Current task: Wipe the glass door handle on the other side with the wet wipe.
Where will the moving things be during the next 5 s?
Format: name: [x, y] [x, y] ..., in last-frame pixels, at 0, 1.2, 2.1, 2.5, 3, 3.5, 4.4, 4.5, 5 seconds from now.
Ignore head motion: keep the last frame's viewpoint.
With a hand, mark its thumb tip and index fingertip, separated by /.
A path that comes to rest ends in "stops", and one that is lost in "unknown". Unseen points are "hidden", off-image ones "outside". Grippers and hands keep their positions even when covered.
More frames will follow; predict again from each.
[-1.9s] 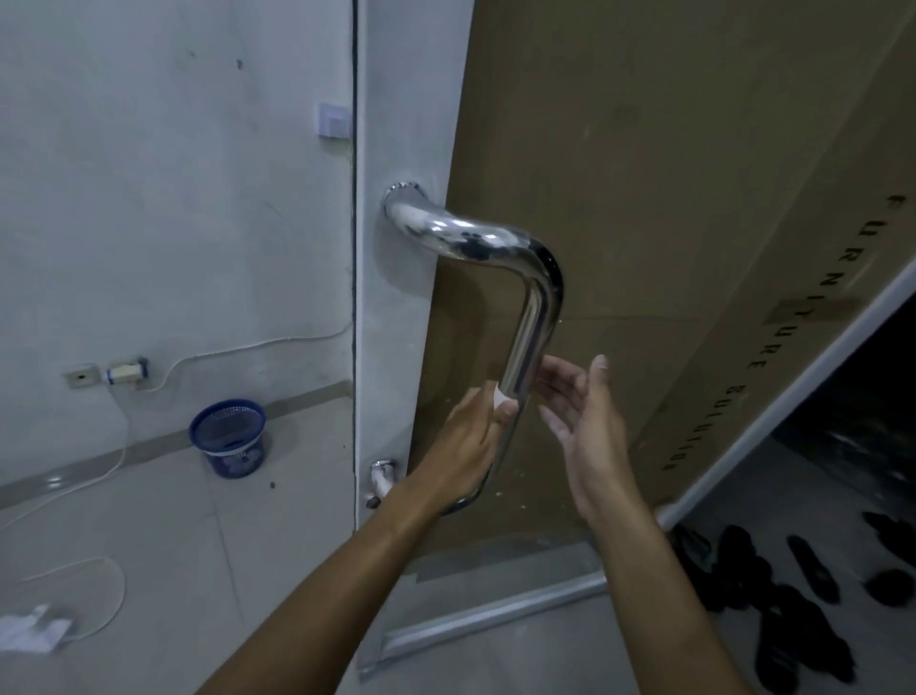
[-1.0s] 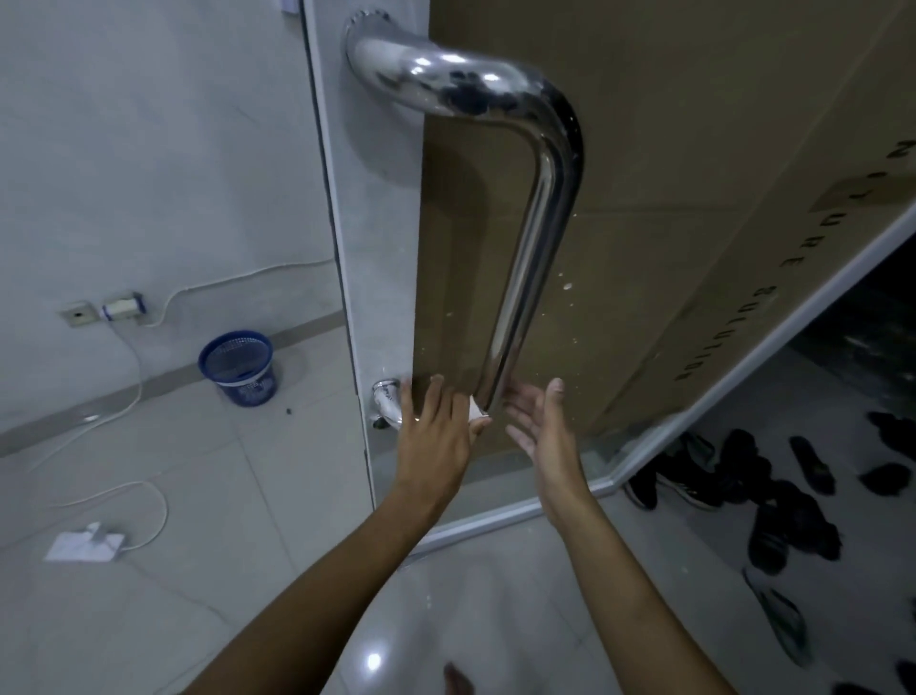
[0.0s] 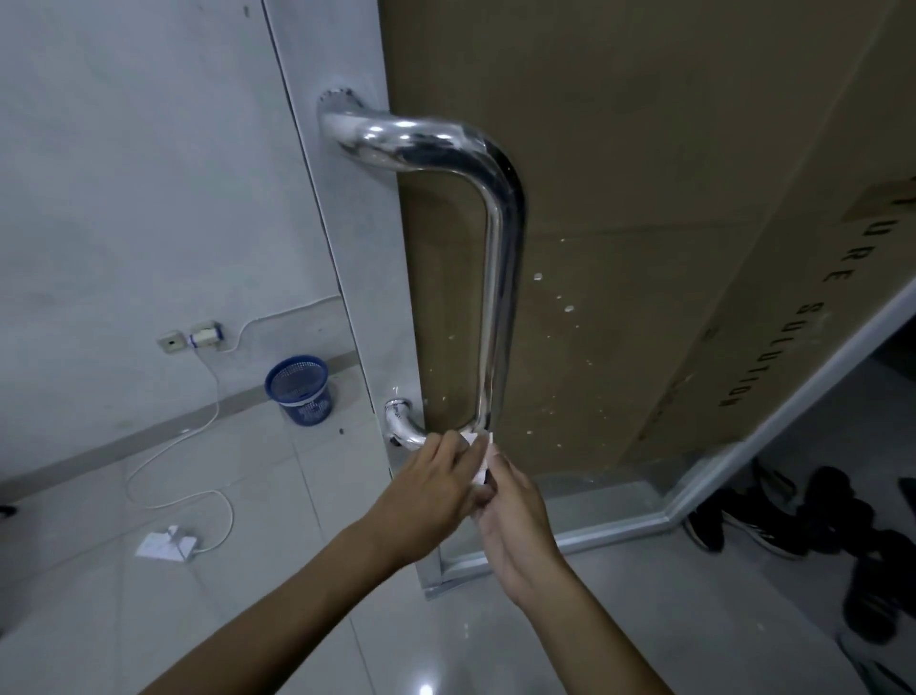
white wet wipe: [479, 453] [462, 427] [437, 425] [443, 413] [452, 394] [457, 378] [523, 363] [529, 318] [501, 368]
left hand: [488, 483]/[488, 428] [387, 437]/[407, 431] [424, 407]/[441, 410] [433, 402]/[455, 400] [436, 378]/[449, 392] [441, 346]/[470, 346] [447, 352]/[469, 356] [448, 345]/[471, 347] [447, 362]/[467, 364]
right hand: [488, 452]/[461, 448] [449, 439]/[457, 429] [489, 459]/[454, 440] [468, 446]/[468, 431] [550, 312]/[470, 363] [543, 328]/[488, 344] [477, 401]/[480, 352] [485, 363]/[480, 310] [485, 421]/[481, 377]

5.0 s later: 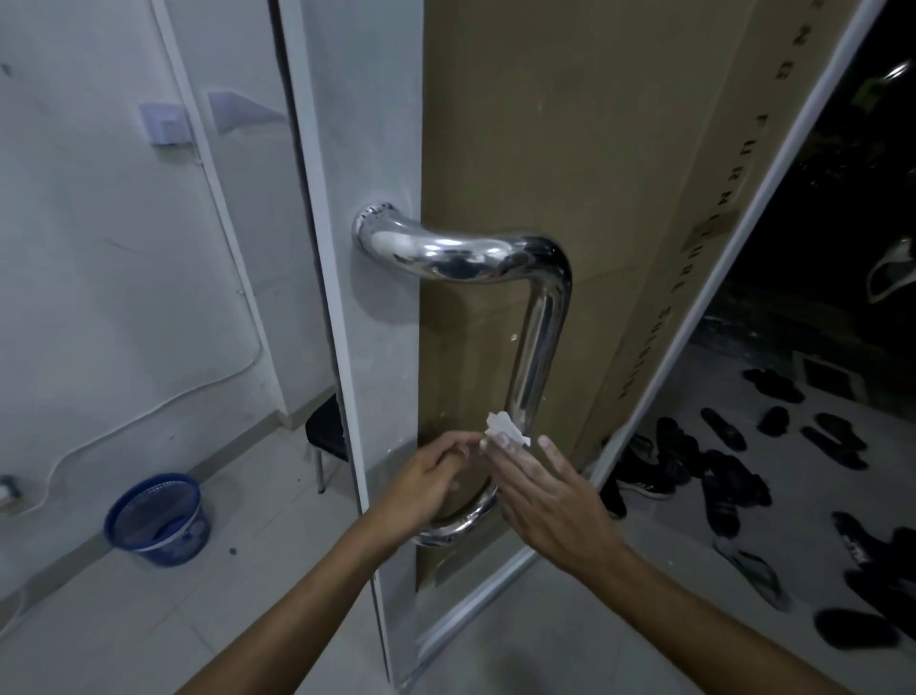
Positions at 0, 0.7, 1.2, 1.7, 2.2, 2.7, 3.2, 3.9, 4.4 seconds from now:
white wet wipe: [505, 430] [463, 503] [467, 499] [450, 510] [457, 511] [464, 513] [449, 518] [427, 526] [470, 519]
left hand: [465, 442]/[490, 438] [410, 506]/[429, 493] [376, 541]/[396, 509] [348, 498]/[357, 475] [351, 498]/[360, 476] [350, 494]/[359, 475] [347, 491]/[358, 473] [348, 484]/[361, 476] [345, 477]/[358, 477]
right hand: [506, 487]/[490, 444] [440, 570]/[430, 527] [463, 552]/[438, 514] [453, 576]/[435, 519] [393, 534]/[403, 511] [505, 557]/[479, 501] [412, 573]/[415, 529] [426, 586]/[430, 522] [488, 565]/[447, 529]

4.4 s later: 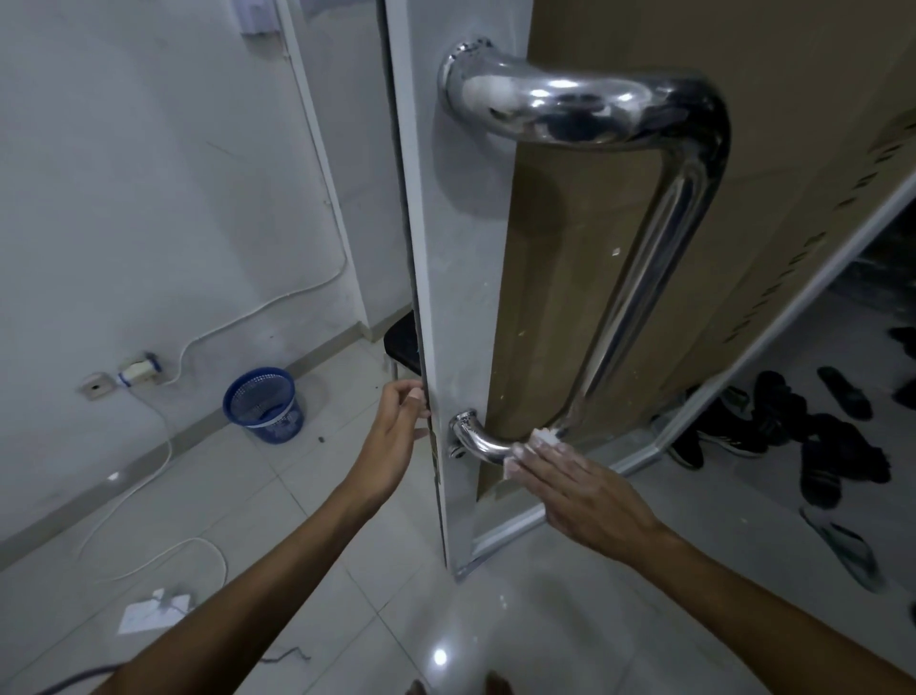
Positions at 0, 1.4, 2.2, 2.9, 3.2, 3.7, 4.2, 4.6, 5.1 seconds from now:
white wet wipe: [538, 444] [483, 442] [472, 412] [480, 431] [483, 440] [500, 445] [480, 419] [480, 419] [489, 459]
left hand: [416, 385]/[429, 387] [422, 412]/[433, 416] [478, 462]/[486, 430] [475, 428]/[492, 419] [433, 416]/[480, 418] [459, 451]/[494, 438] [501, 454]/[482, 416] [484, 472]/[490, 431] [482, 466]/[494, 427]
right hand: [552, 491]/[514, 451] [505, 501]/[467, 448] [523, 465]/[502, 465] [548, 473]/[515, 468] [554, 468]/[519, 466] [595, 453]/[558, 450] stops

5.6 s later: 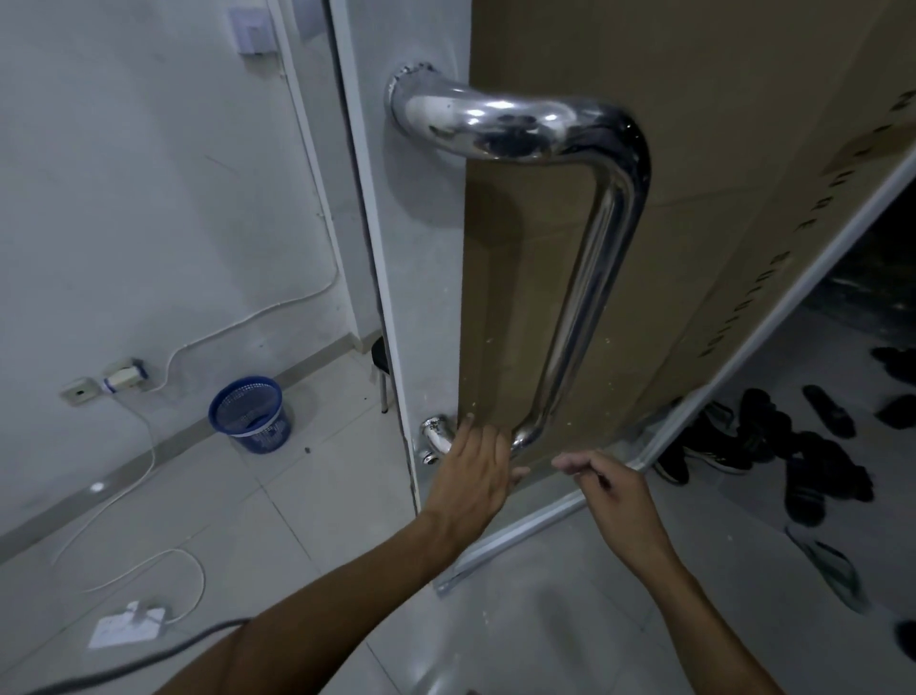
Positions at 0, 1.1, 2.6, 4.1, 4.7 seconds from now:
white wet wipe: hidden hidden [491, 453] [538, 430] [547, 425]
left hand: [520, 462]/[494, 450] [578, 438]/[547, 418] [468, 444]/[495, 445] [524, 447]/[533, 412] [566, 425]/[547, 435]
right hand: [581, 474]/[554, 465] [605, 472]/[583, 464] [474, 459]/[460, 448] [570, 410]/[582, 383] [624, 441]/[567, 415]

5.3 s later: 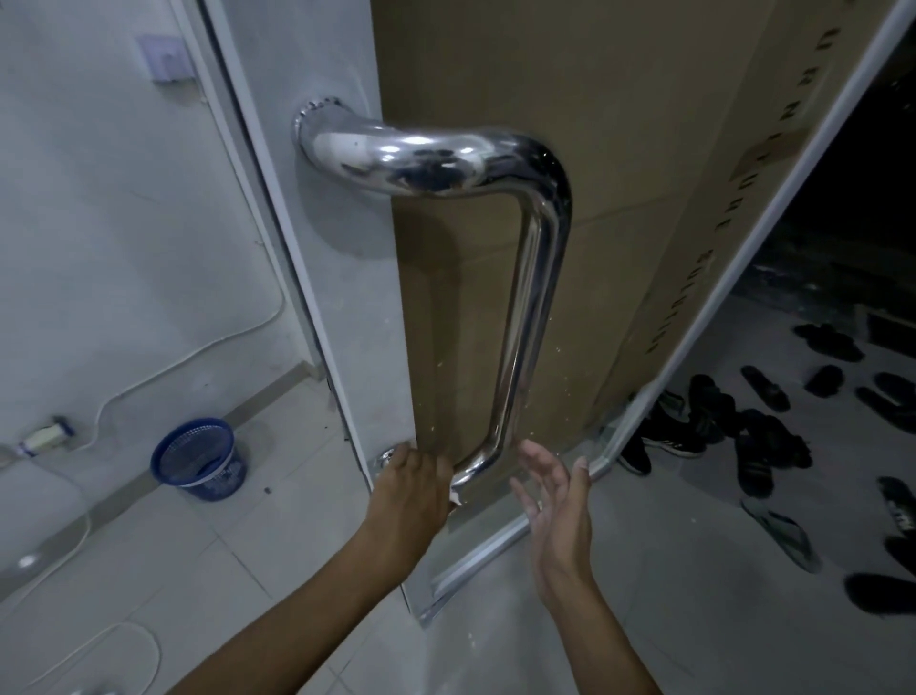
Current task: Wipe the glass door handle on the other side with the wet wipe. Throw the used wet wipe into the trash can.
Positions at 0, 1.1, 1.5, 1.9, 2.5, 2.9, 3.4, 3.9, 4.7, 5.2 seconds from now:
white wet wipe: [454, 496] [522, 346] [538, 294] [550, 288] [537, 287] [568, 172] hidden hidden [247, 294] outside
left hand: [448, 478]/[436, 455] [561, 331]/[545, 321] [580, 269]/[562, 244] [524, 261]/[550, 294] [471, 248]/[518, 241] [214, 259]/[304, 258] [204, 229]/[257, 174] [198, 221]/[256, 172] [27, 292]/[92, 259] outside
right hand: [580, 458]/[521, 444] [600, 407]/[564, 392] [556, 376]/[562, 322] unknown

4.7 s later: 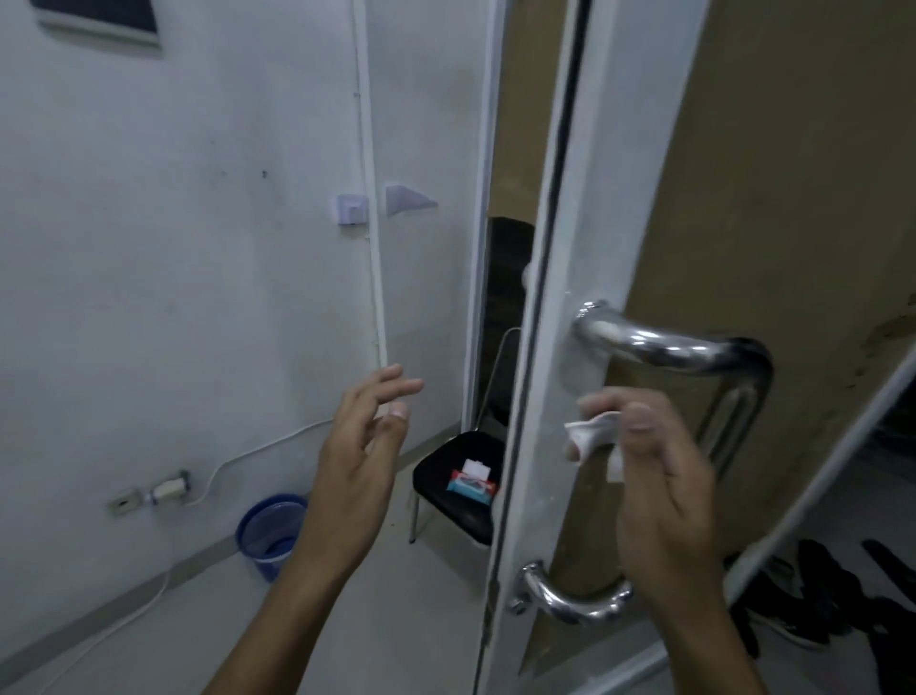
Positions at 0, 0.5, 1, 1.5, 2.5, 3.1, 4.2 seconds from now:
white wet wipe: [595, 437] [279, 451] [217, 443] [218, 360] [225, 397] [252, 477] [268, 541]
left hand: [395, 404]/[427, 384] [191, 440]/[221, 438] [152, 441]/[169, 433] [169, 347]/[183, 344] [198, 395]/[203, 392] [235, 475]/[234, 473] [259, 550]/[250, 537]
right hand: [639, 397]/[582, 405] [287, 422]/[243, 415] [214, 438]/[219, 426] [213, 352]/[217, 355] [231, 391]/[231, 390] [256, 476]/[253, 473] [266, 546]/[271, 529]

